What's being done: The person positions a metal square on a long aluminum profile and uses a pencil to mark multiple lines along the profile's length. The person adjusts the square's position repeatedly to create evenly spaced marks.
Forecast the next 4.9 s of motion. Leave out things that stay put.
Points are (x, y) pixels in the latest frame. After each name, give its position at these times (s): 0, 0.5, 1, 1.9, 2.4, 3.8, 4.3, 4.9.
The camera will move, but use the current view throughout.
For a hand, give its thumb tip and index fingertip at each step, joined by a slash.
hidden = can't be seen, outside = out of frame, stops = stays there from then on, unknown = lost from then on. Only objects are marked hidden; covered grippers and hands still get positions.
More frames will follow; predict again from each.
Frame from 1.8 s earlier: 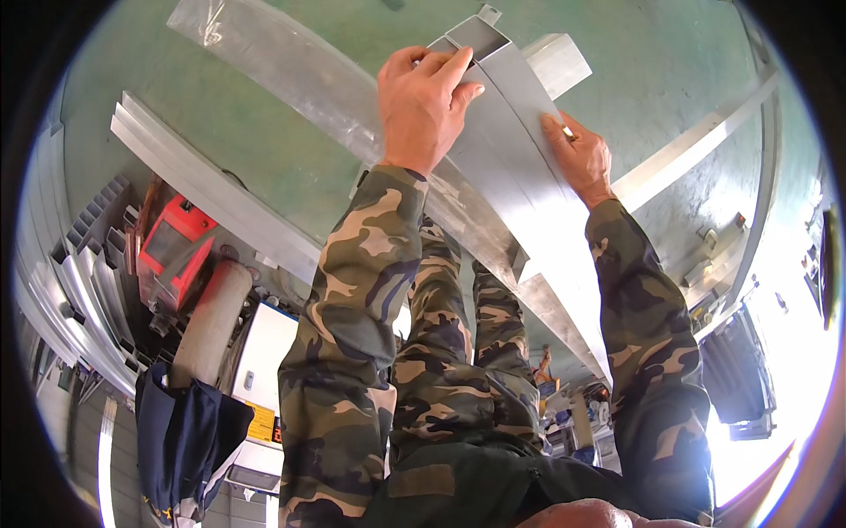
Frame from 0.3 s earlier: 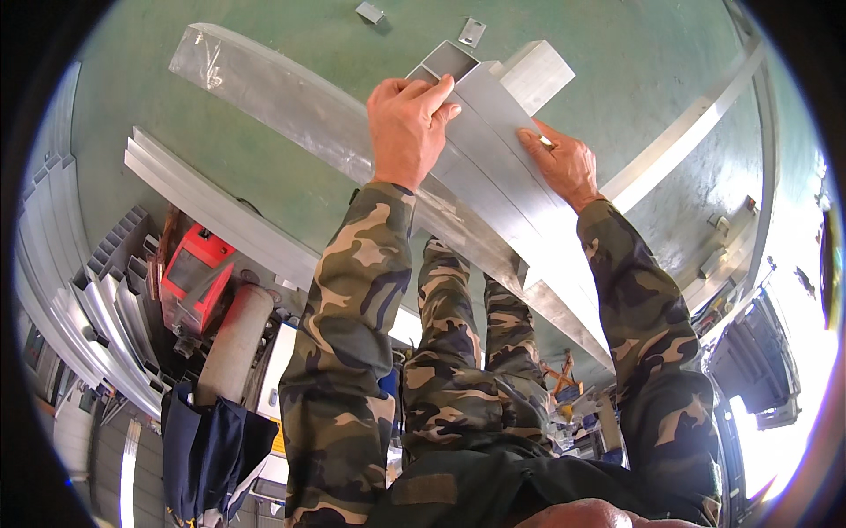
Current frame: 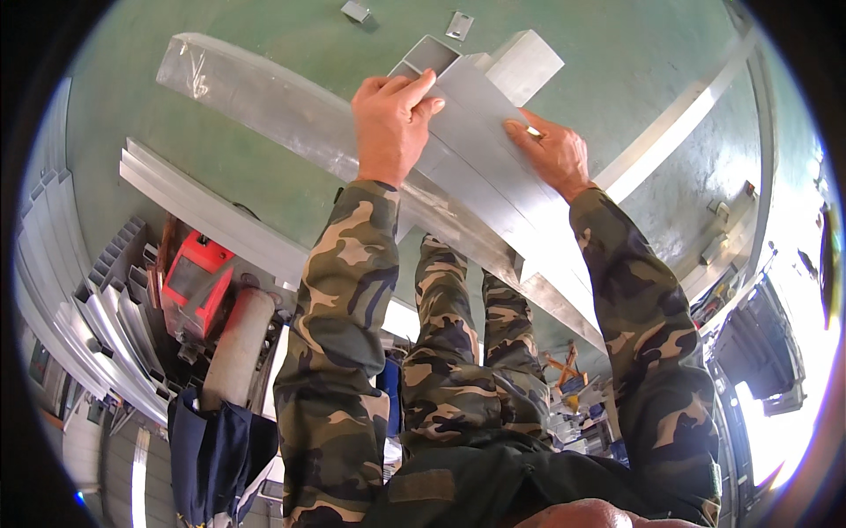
triangular metal square: hidden hidden hidden (650, 399) (650, 399) (633, 410) (631, 410) (604, 423)
wooden pencil: (533, 131) (513, 161) (570, 350) (555, 296) (586, 367) (567, 358) (536, 346) (529, 329)
wooden folding stool with dark blue seat: (566, 372) (566, 372) (566, 372) (566, 372) (566, 372) (521, 345) (513, 323) (518, 321)
left hand: (434, 100)/(432, 73) (421, 102)/(406, 54) (619, 289)/(642, 258) (618, 164)/(611, 134) (610, 257)/(631, 222) (570, 387)/(563, 384) (540, 401)/(532, 395) (518, 422)/(525, 407)
right hand: (505, 127)/(514, 113) (507, 162)/(538, 131) (571, 339)/(557, 329) (547, 304)/(534, 296) (592, 364)/(584, 361) (572, 359)/(560, 361) (533, 347)/(533, 352) (527, 332)/(526, 336)

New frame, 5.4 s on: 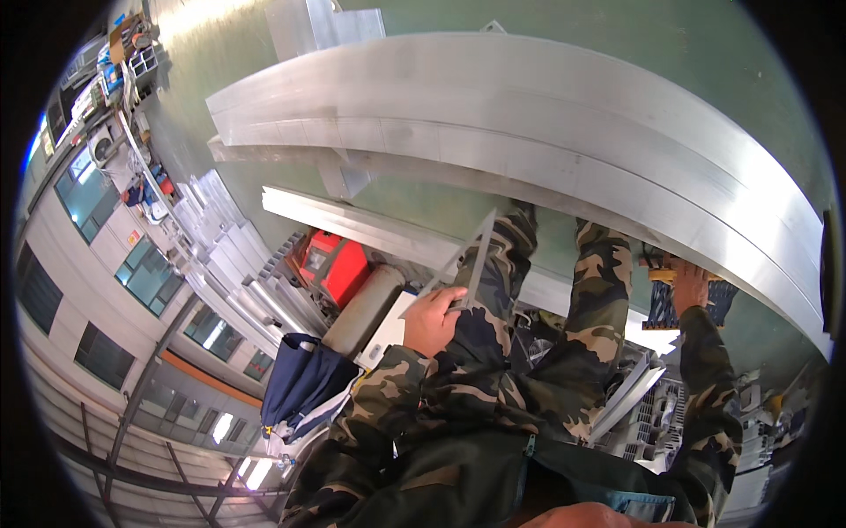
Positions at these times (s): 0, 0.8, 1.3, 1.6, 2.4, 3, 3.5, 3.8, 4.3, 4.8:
triangular metal square: (460, 271) (400, 233) (380, 224) (366, 213) (276, 260) (273, 280) (241, 214) (238, 106) (250, 70) (251, 72)
wooden pencil: hidden hidden hidden hidden hidden (374, 173) (285, 160) (253, 80) (249, 52) (270, 81)
wooden folding stool with dark blue seat: (687, 293) (569, 275) (507, 261) (509, 242) hidden hidden (482, 214) stops
left hand: (456, 308)/(460, 288) (420, 268)/(420, 257) (395, 274)/(406, 252) (395, 253)/(402, 236) (280, 241)/(284, 224) (273, 245)/(274, 231) (249, 213)/(249, 195) (240, 144)/(243, 120) (248, 92)/(246, 82) (254, 95)/(248, 81)
right hand: (677, 279)/(681, 257) (586, 302)/(575, 280) (493, 271)/(482, 265) (495, 253)/(491, 258) (672, 204)/(674, 201) (362, 184)/(357, 164) (282, 183)/(277, 153) (253, 98)/(244, 70) (257, 66)/(258, 47) (279, 100)/(261, 70)

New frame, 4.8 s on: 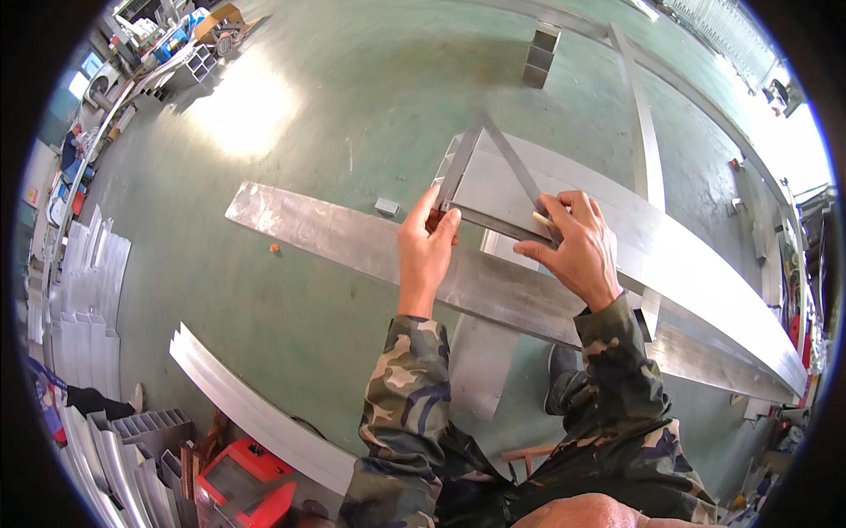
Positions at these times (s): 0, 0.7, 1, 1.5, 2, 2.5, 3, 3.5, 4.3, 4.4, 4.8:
left hand: (455, 209)/(439, 186) (455, 213)/(437, 188) (457, 211)/(439, 187) (458, 212)/(440, 187) (459, 212)/(441, 188) (460, 212)/(440, 188) (463, 212)/(436, 185) (473, 210)/(442, 184) (476, 212)/(444, 187) stops

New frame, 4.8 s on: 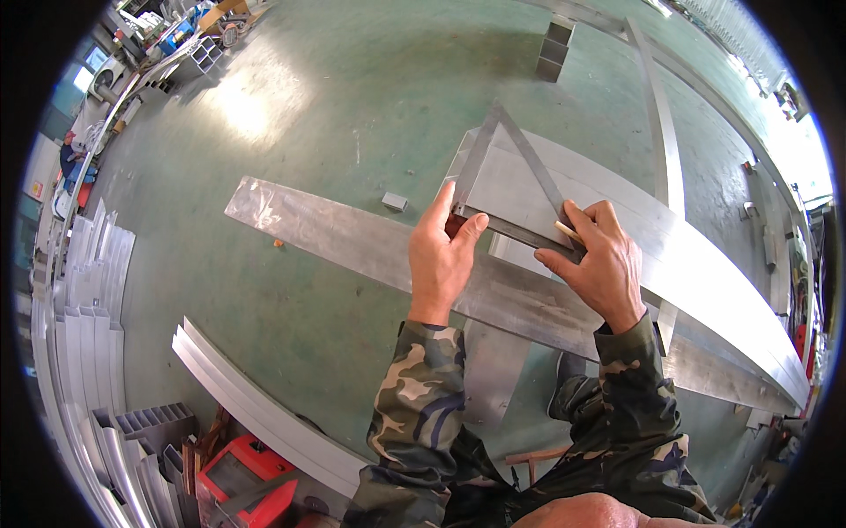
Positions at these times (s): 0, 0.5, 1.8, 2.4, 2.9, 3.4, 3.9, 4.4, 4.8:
wooden pencil: (567, 231) (620, 203) (644, 170) (625, 169) (620, 174) (630, 171) (619, 222) (662, 168) (640, 175)
right hand: (542, 256)/(568, 208) (621, 203)/(619, 177) (645, 173)/(641, 161) (623, 171)/(621, 161) (621, 176)/(617, 167) (632, 171)/(626, 156) (625, 209)/(614, 185) (657, 164)/(653, 148) (641, 176)/(638, 169)

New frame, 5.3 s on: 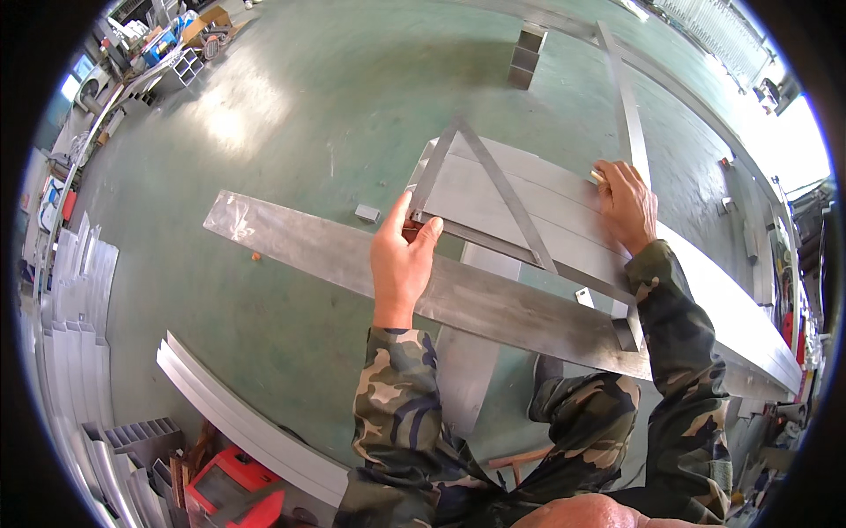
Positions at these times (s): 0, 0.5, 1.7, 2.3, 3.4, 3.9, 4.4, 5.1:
triangular metal square: (472, 198) (469, 208) (522, 206) (521, 208) (538, 213) stops
wooden pencil: (598, 176) (510, 267) (564, 263) (571, 265) (515, 123) (498, 121) (501, 115) (516, 83)
left hand: (438, 217)/(408, 191) (450, 230)/(443, 207) (506, 224)/(511, 253) (503, 224)/(513, 253) (519, 223)/(530, 256) stops
right hand: (602, 177)/(599, 165) (494, 274)/(497, 240) (549, 266)/(547, 241) (550, 269)/(547, 242) (499, 128)/(501, 138) (486, 132)/(485, 137) (490, 129)/(489, 133) (506, 91)/(504, 91)

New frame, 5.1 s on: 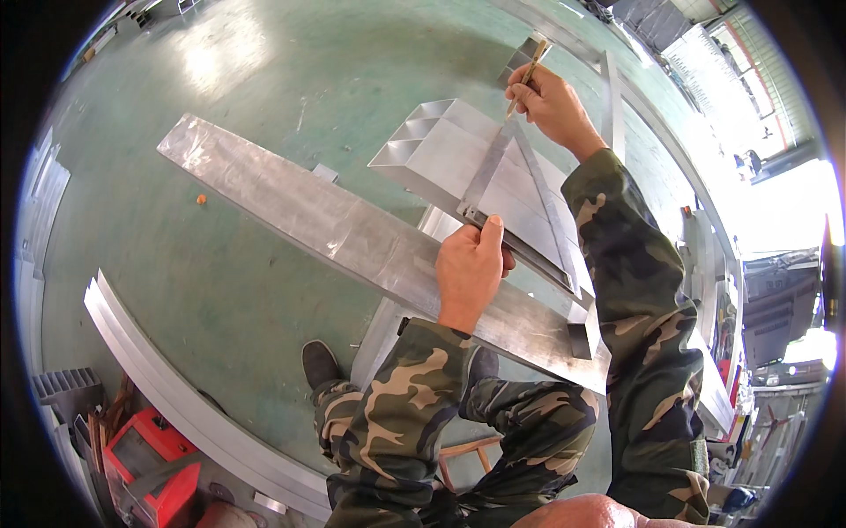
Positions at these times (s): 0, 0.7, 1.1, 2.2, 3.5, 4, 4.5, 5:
triangular metal square: (516, 206) (433, 154) (458, 175) (467, 178) (468, 177) (469, 178) (467, 175) (472, 180)
wooden pencil: (527, 77) (639, 228) (609, 228) (593, 228) (591, 229) (590, 229) (578, 187) (573, 186)
left hand: (495, 217)/(499, 247) (447, 192)/(437, 172) (445, 222)/(476, 202) (452, 230)/(480, 218) (454, 232)/(474, 218) (456, 233)/(477, 218) (457, 233)/(485, 220) (459, 236)/(487, 219)
right hand: (515, 81)/(512, 81) (637, 218)/(626, 199) (606, 222)/(596, 201) (586, 223)/(574, 205) (583, 224)/(572, 205) (580, 221)/(571, 207) (567, 177)/(564, 173) (562, 176)/(558, 172)

